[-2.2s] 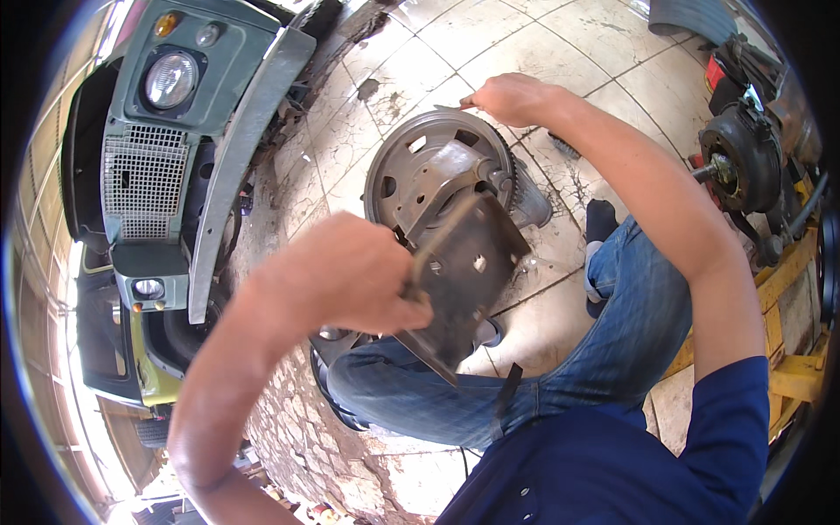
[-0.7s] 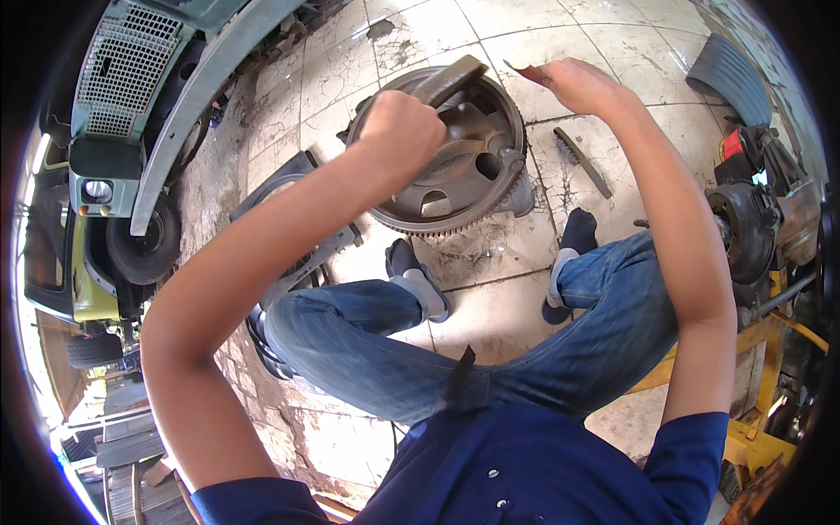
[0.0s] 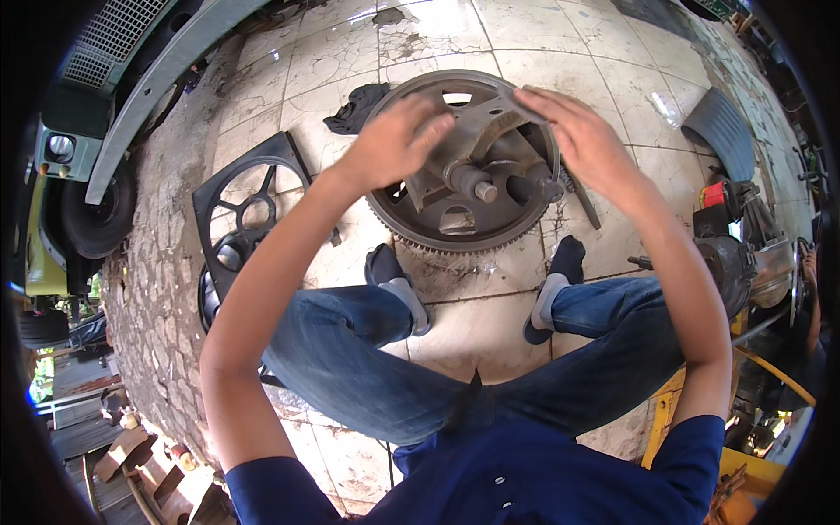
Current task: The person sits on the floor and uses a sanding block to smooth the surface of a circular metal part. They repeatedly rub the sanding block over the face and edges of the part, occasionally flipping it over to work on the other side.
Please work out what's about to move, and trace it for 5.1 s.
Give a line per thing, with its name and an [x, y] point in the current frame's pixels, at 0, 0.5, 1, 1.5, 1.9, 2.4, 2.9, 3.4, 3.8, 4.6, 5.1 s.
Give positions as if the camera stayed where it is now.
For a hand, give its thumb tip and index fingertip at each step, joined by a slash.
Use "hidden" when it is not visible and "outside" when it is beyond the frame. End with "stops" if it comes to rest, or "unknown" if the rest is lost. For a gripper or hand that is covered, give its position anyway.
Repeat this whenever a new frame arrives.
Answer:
metal mounting bracket: [475, 134] [487, 140] [468, 140] [477, 142] [478, 153] [479, 152] [471, 150] [472, 150] [469, 152] [474, 140] [473, 138]
gray sandpaper piece: [525, 104] [531, 121] [524, 117] [525, 138] [500, 142] [524, 138] [501, 161] [508, 146] [504, 146] [502, 144] [507, 155]
left hand: [448, 125]/[437, 113] [483, 163]/[486, 145] [515, 221]/[509, 199] [496, 179]/[494, 188] [459, 151]/[458, 144] [441, 133]/[455, 123] [440, 134]/[451, 125] [442, 133]/[453, 125] [441, 133]/[451, 123] [454, 219]/[485, 181] [456, 225]/[488, 187]
right hand: [548, 122]/[515, 88] [563, 139]/[520, 107] [562, 135]/[520, 105] [553, 153]/[520, 122] [538, 152]/[505, 129] [544, 152]/[513, 125] [529, 165]/[496, 140] [539, 159]/[501, 127] [525, 164]/[492, 135] [526, 165]/[492, 135] [523, 165]/[487, 141]

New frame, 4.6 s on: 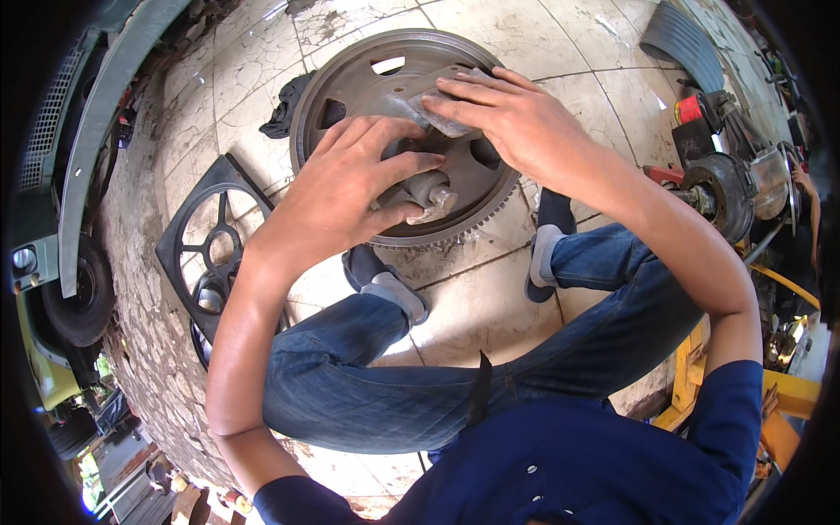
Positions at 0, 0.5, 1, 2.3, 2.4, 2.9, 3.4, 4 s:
left hand: [412, 215]/[436, 161] [416, 221]/[442, 168] [414, 219]/[440, 167] [399, 217]/[432, 168] [405, 225]/[440, 179] [414, 215]/[442, 171] [412, 213]/[444, 169] [404, 206]/[434, 166]
right hand: [481, 125]/[431, 101] [478, 126]/[427, 111] [478, 113]/[431, 99] [476, 119]/[431, 101] [467, 137]/[427, 121] [486, 125]/[444, 102] [493, 116]/[440, 99] [489, 117]/[437, 102]

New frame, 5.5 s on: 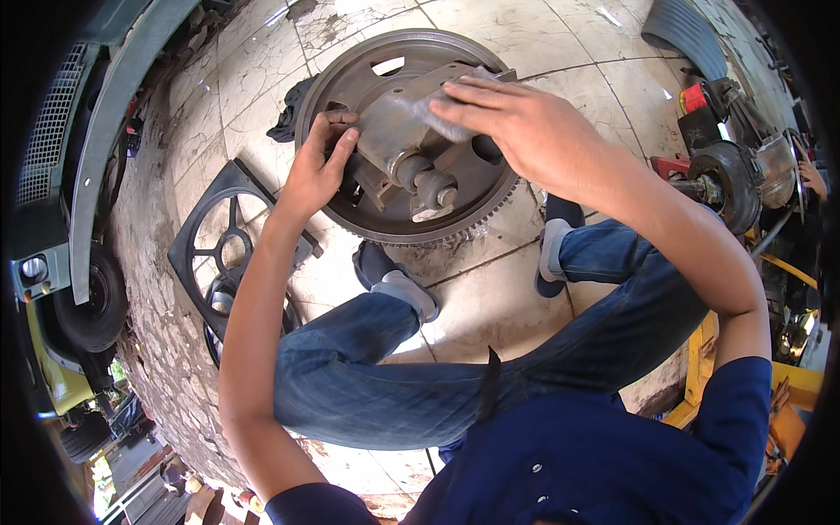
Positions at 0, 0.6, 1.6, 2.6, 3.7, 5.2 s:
metal mounting bracket: [402, 127] [414, 111] [416, 108] [424, 111] [419, 117] [419, 108]
gray sandpaper piece: [449, 113] [464, 94] [464, 84] [460, 79] [447, 105] [452, 90]
left hand: [352, 132]/[350, 118] [404, 206]/[419, 145] [420, 221]/[457, 172] [446, 206]/[453, 176] [454, 198]/[460, 185] [438, 218]/[462, 176]
right hand: [497, 110]/[438, 93] [504, 103]/[453, 85] [498, 97]/[453, 79] [488, 96]/[445, 79] [485, 110]/[438, 96] [490, 104]/[446, 82]

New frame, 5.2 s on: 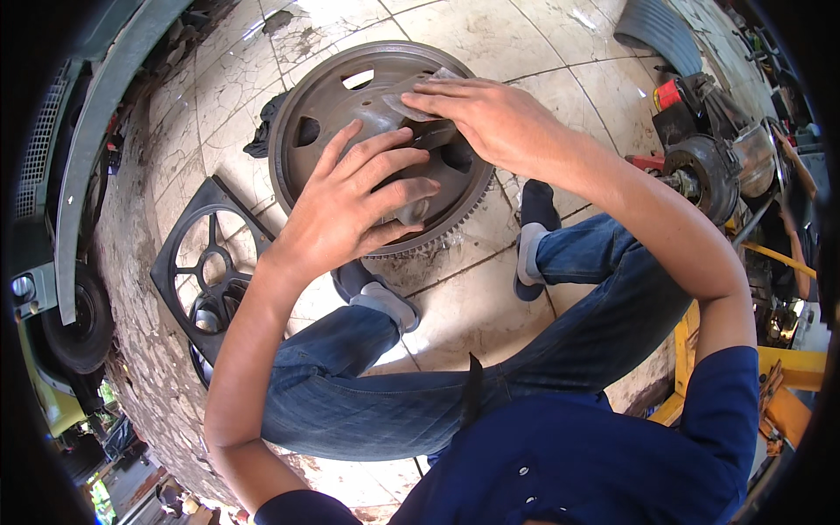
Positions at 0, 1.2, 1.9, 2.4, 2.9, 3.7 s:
gray sandpaper piece: [417, 101] [419, 100] [429, 102] [427, 95] [421, 120] [431, 91]
left hand: [408, 229]/[430, 187] [401, 224]/[420, 189] [333, 144]/[315, 117] [307, 140]/[297, 118] [297, 172]/[294, 139] [376, 222]/[399, 169]
right hand: [456, 114]/[411, 94] [451, 121]/[407, 100] [458, 118]/[414, 104] [467, 107]/[420, 94] [461, 128]/[410, 113] [464, 112]/[423, 92]

